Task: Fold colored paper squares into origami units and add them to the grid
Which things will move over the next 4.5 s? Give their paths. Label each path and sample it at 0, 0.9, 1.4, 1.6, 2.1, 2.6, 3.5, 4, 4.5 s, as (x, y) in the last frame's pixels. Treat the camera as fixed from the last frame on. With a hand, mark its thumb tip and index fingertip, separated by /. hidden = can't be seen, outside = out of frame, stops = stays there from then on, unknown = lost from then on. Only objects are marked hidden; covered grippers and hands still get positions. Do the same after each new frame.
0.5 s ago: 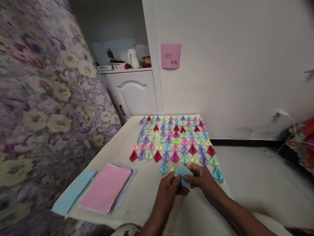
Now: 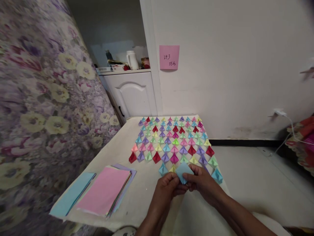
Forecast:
light blue origami paper: (184, 172) (182, 173) (179, 173) (178, 173) (182, 180) (185, 182) (175, 172) stops
left hand: (181, 176)/(181, 183) (179, 175)/(178, 181) (181, 177)/(180, 180) (180, 177)/(180, 180) (184, 180)/(183, 184) (186, 184)/(184, 185) (176, 176)/(176, 179) stops
right hand: (183, 174)/(184, 175) (180, 179)/(183, 181) (181, 176)/(184, 179) (181, 175)/(186, 179) (182, 173)/(185, 177) (184, 173)/(189, 177) (183, 175)/(188, 179) (182, 181)/(178, 173) (180, 178)/(178, 171)

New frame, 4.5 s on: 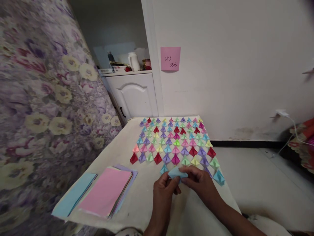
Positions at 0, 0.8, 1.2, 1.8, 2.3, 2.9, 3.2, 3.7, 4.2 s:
right hand: (182, 179)/(180, 172) (184, 178)/(184, 174) (185, 177)/(185, 173) (185, 179)/(181, 173) (184, 178)/(181, 174) (186, 178)/(184, 177) (186, 178)/(184, 177) stops

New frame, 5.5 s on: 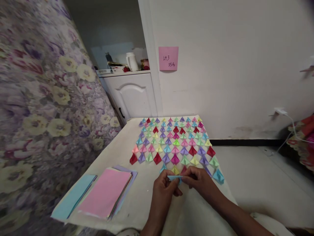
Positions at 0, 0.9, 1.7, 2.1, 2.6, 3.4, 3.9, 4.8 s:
light blue origami paper: (176, 178) (179, 181) (179, 177) (179, 178) (180, 178) (182, 176) (182, 174) (185, 183)
left hand: (179, 177)/(177, 178) (174, 173)/(178, 183) (180, 180)/(183, 183) (180, 180)/(185, 183) (181, 183)/(186, 175) (181, 177)/(181, 183) (182, 176)/(181, 182) (184, 178)/(185, 188)
right hand: (182, 177)/(186, 181) (183, 179)/(186, 182) (186, 178)/(184, 178) (185, 178)/(184, 181) (181, 183)/(179, 184) (186, 180)/(186, 182) (184, 177)/(184, 175) (185, 176)/(187, 180)

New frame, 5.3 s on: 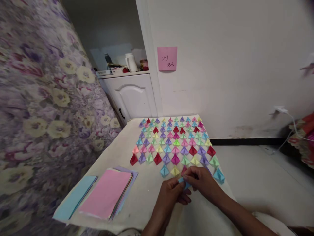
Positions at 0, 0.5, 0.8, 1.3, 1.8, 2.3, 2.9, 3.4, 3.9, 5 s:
light blue origami paper: (184, 182) (181, 179) (180, 179) (181, 180) (180, 179) (177, 179) (175, 179) (183, 183) stops
left hand: (187, 182)/(188, 188) (185, 180)/(186, 185) (184, 179)/(186, 183) (186, 181)/(187, 185) (184, 182)/(185, 185) (178, 182)/(181, 181) (178, 176)/(178, 180) (187, 184)/(183, 187) (184, 185)/(183, 187) (183, 182)/(181, 177)
right hand: (186, 177)/(186, 181) (185, 179)/(185, 175) (186, 179)/(185, 175) (185, 180)/(185, 180) (184, 181)/(184, 186) (183, 184)/(179, 188) (185, 185)/(177, 186) (182, 176)/(187, 181) stops

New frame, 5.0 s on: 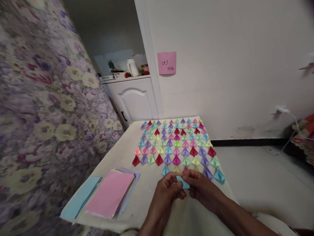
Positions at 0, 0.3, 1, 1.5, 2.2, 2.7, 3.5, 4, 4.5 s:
left hand: (184, 182)/(182, 176) (181, 180)/(179, 178) (180, 179)/(178, 180) (182, 182)/(183, 176) (176, 179)/(177, 176) (175, 181)/(178, 184) (172, 185)/(177, 187) (173, 186)/(177, 187) (170, 184)/(174, 185)
right hand: (184, 177)/(188, 181) (184, 176)/(187, 185) (182, 184)/(185, 188) (183, 184)/(183, 183) (182, 186)/(184, 186) (184, 185)/(182, 185) (182, 188)/(179, 188) (181, 186)/(182, 189) (181, 186)/(183, 187)

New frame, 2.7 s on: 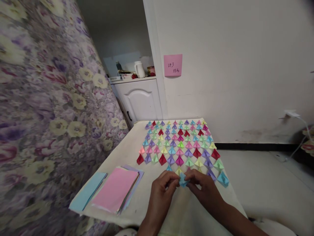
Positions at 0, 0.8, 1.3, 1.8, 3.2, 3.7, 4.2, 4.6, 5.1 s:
light blue origami paper: (183, 180) (181, 184) (182, 184) (181, 183) (181, 184) (182, 188) (180, 185) (178, 180) (179, 179)
left hand: (178, 180)/(182, 182) (176, 183)/(181, 185) (177, 184)/(181, 185) (174, 182)/(177, 183) (180, 186)/(181, 182) (179, 187)/(182, 189) (180, 189)/(183, 186) (180, 184)/(180, 181) (179, 183)/(183, 180)
right hand: (187, 184)/(186, 183) (185, 186)/(183, 186) (184, 185)/(185, 187) (185, 184)/(186, 186) (185, 189)/(183, 187) (187, 190)/(184, 192) (189, 186)/(184, 180) (187, 183)/(185, 183) (187, 187)/(185, 185)

